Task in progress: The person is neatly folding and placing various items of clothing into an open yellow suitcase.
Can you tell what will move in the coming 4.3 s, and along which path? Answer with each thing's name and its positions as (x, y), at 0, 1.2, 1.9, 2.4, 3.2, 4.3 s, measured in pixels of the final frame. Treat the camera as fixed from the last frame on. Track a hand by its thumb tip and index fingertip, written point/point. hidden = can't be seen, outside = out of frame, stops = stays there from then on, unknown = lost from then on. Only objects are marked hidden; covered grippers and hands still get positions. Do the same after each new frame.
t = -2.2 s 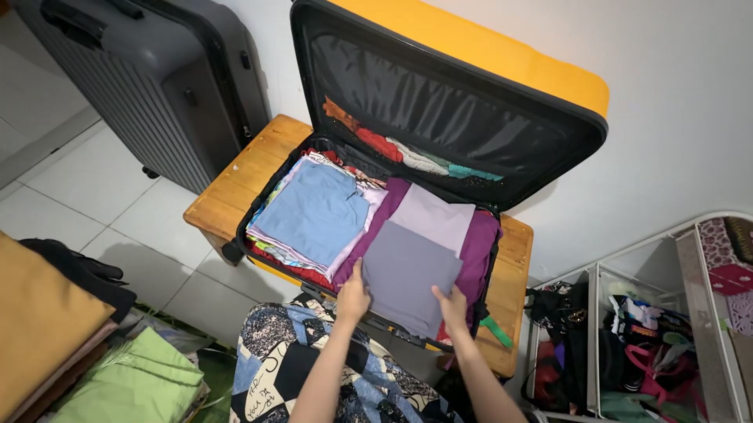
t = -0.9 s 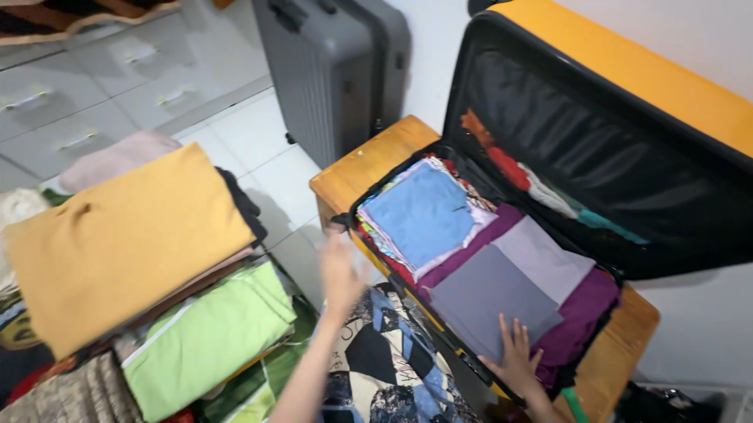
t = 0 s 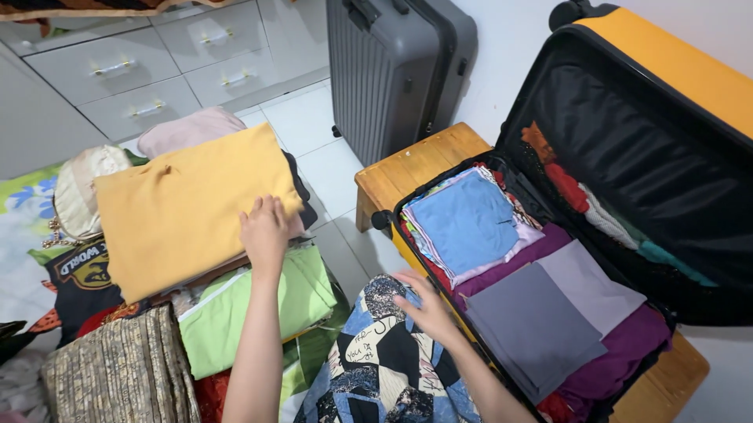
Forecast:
folded yellow garment: (198, 209) (203, 211) (203, 207) (199, 213) (354, 207) (458, 217)
left hand: (277, 202)/(272, 203) (267, 251)/(270, 236) (140, 233)/(167, 205) (98, 221)/(120, 217) (322, 229)/(313, 209) (449, 253)/(421, 234)
right hand: (397, 299)/(398, 274) (267, 199)/(265, 196) (281, 194)/(273, 192) (270, 180)/(267, 183) (420, 186)/(413, 178) (508, 221)/(516, 218)

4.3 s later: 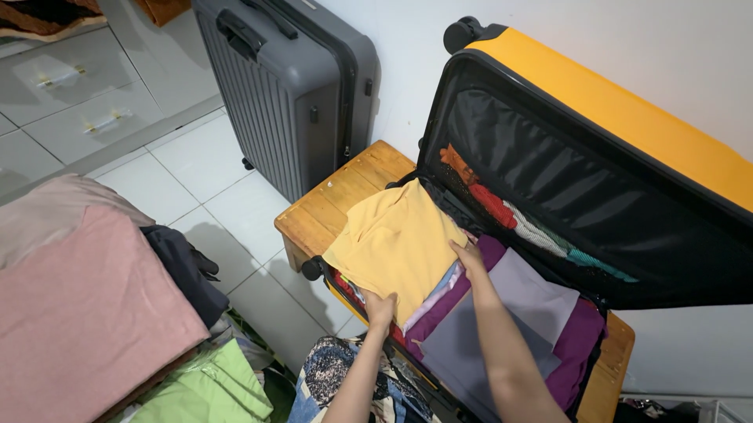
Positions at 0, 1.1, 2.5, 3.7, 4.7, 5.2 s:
folded yellow garment: (398, 247) (402, 254) (413, 256) stops
left hand: (395, 294)/(361, 277) (342, 262)/(316, 257) (377, 258)/(364, 247) (377, 264)/(370, 242) (215, 318)/(159, 292) (149, 324)/(151, 314)
right hand: (448, 240)/(455, 233) (419, 260)/(422, 240) (381, 276)/(396, 246) (379, 264)/(391, 241) (382, 263)/(393, 241) (325, 278)/(321, 266)

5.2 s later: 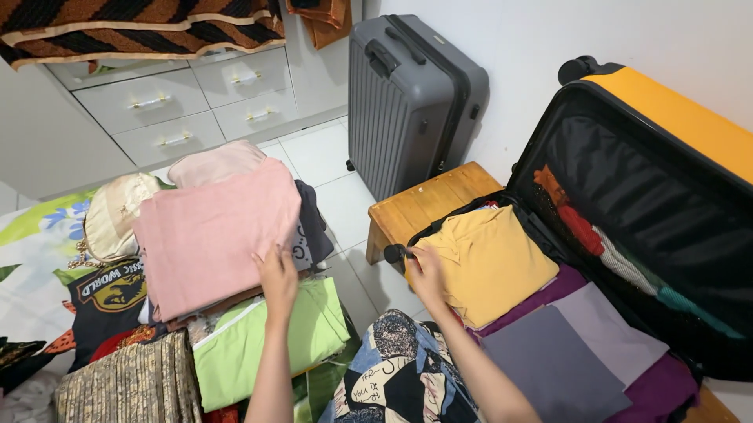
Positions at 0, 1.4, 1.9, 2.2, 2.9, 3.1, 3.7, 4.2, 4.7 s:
folded pink garment: (218, 239) (224, 241) (280, 282) (321, 322) (394, 324) (412, 324) (499, 282) (484, 265) (486, 263)
left hand: (285, 250)/(286, 244) (281, 240)/(269, 221) (295, 253)/(274, 246) (307, 294)/(299, 286) (324, 365)/(348, 352) (336, 342)/(366, 331) (456, 300)/(454, 289) (459, 290)/(429, 282) (455, 299)/(425, 279)
right hand: (409, 260)/(408, 250) (275, 230)/(263, 222) (371, 265)/(361, 255) (427, 310)/(407, 284) (465, 308)/(455, 288) (486, 300)/(474, 282) (563, 264)/(551, 247) (539, 276)/(559, 267) (550, 274)/(560, 271)

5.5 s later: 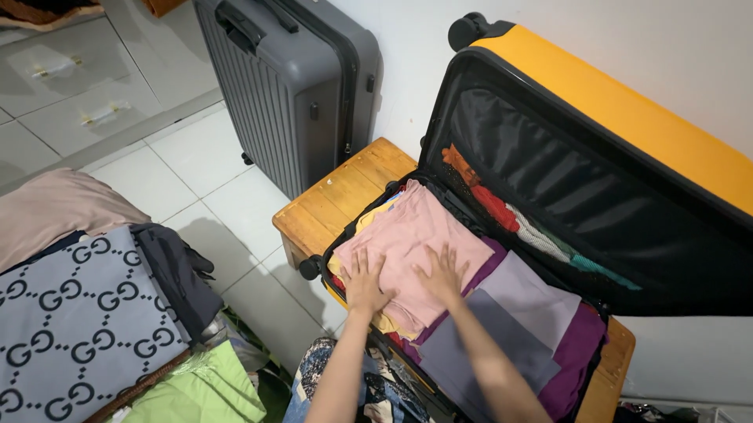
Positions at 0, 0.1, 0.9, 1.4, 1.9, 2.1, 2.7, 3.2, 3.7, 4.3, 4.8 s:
folded blue-gray GG-patterned garment: (80, 327) (80, 327) (80, 327) (80, 327) (80, 327) (80, 327) (80, 327) (80, 327) (70, 339) stops
left hand: (397, 294)/(382, 254) (397, 297)/(381, 253) (396, 309)/(378, 247) (398, 306)/(376, 245) (398, 301)/(377, 251) (394, 302)/(379, 263) (203, 331)/(155, 311) (179, 364)/(147, 322) (138, 338)/(133, 323) (166, 362)/(140, 332) (155, 364)/(182, 332)
right hand: (412, 267)/(427, 243) (413, 257)/(427, 231) (404, 206)/(407, 199) (399, 211)/(409, 196) (395, 290)/(401, 263) (397, 304)/(401, 278) (388, 309)/(386, 292) (374, 316)/(372, 300) (300, 350)/(293, 329) (153, 321)/(144, 330) (111, 359)/(116, 332)

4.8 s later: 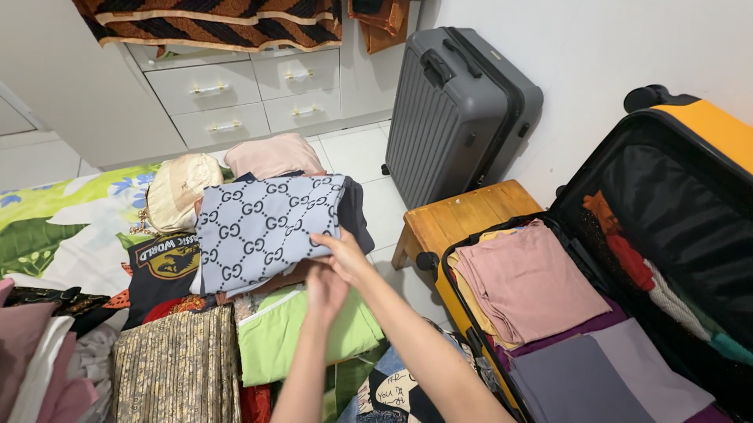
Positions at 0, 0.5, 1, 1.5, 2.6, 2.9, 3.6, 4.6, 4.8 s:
folded blue-gray GG-patterned garment: (268, 230) (280, 257) (310, 265) (459, 302) (515, 274) (518, 274) (520, 274) (526, 279) (526, 279)
left hand: (320, 258)/(339, 247) (292, 246)/(316, 231) (317, 268)/(346, 254) (383, 279)/(414, 271) (482, 286)/(471, 269) (485, 288)/(468, 263) (536, 334)/(535, 319) (527, 341)/(522, 296) (527, 342)/(522, 296)
right hand: (313, 236)/(314, 224) (342, 271)/(341, 260) (385, 268)/(377, 253) (532, 300)/(518, 288) (572, 290)/(582, 284) (567, 296)/(592, 297) (585, 291)/(580, 303) (555, 248)/(566, 246) (544, 235)/(556, 246)

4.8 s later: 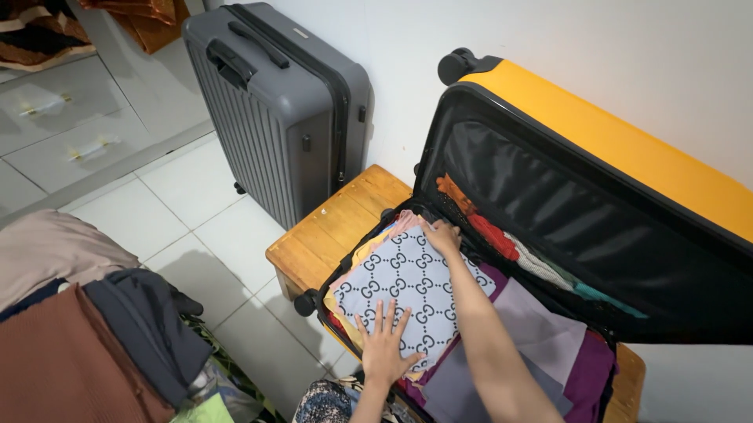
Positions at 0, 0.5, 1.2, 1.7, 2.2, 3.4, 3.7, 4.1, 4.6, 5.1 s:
folded blue-gray GG-patterned garment: (406, 291) (407, 286) (425, 293) stops
folded rust-brown ribbed garment: (65, 364) (65, 364) (65, 364) (65, 364) (65, 364) (269, 344) (315, 348) (347, 349) (354, 353) (431, 386)
left hand: (424, 358)/(408, 307) (427, 359)/(409, 305) (432, 367)/(408, 312) (331, 332)/(317, 313) (151, 369)/(79, 356) (158, 386)/(181, 358) (247, 386)/(256, 370) (329, 367)/(316, 321) (339, 366)/(331, 325) (426, 351)/(396, 315)
right hand: (418, 221)/(433, 225) (429, 212)/(432, 213) (403, 276)/(413, 255) (404, 297)/(408, 279) (386, 308)/(389, 288) (343, 389)/(304, 387) (400, 361)/(370, 350) (405, 375)/(409, 345) outside/(393, 390) (467, 356)/(449, 343)

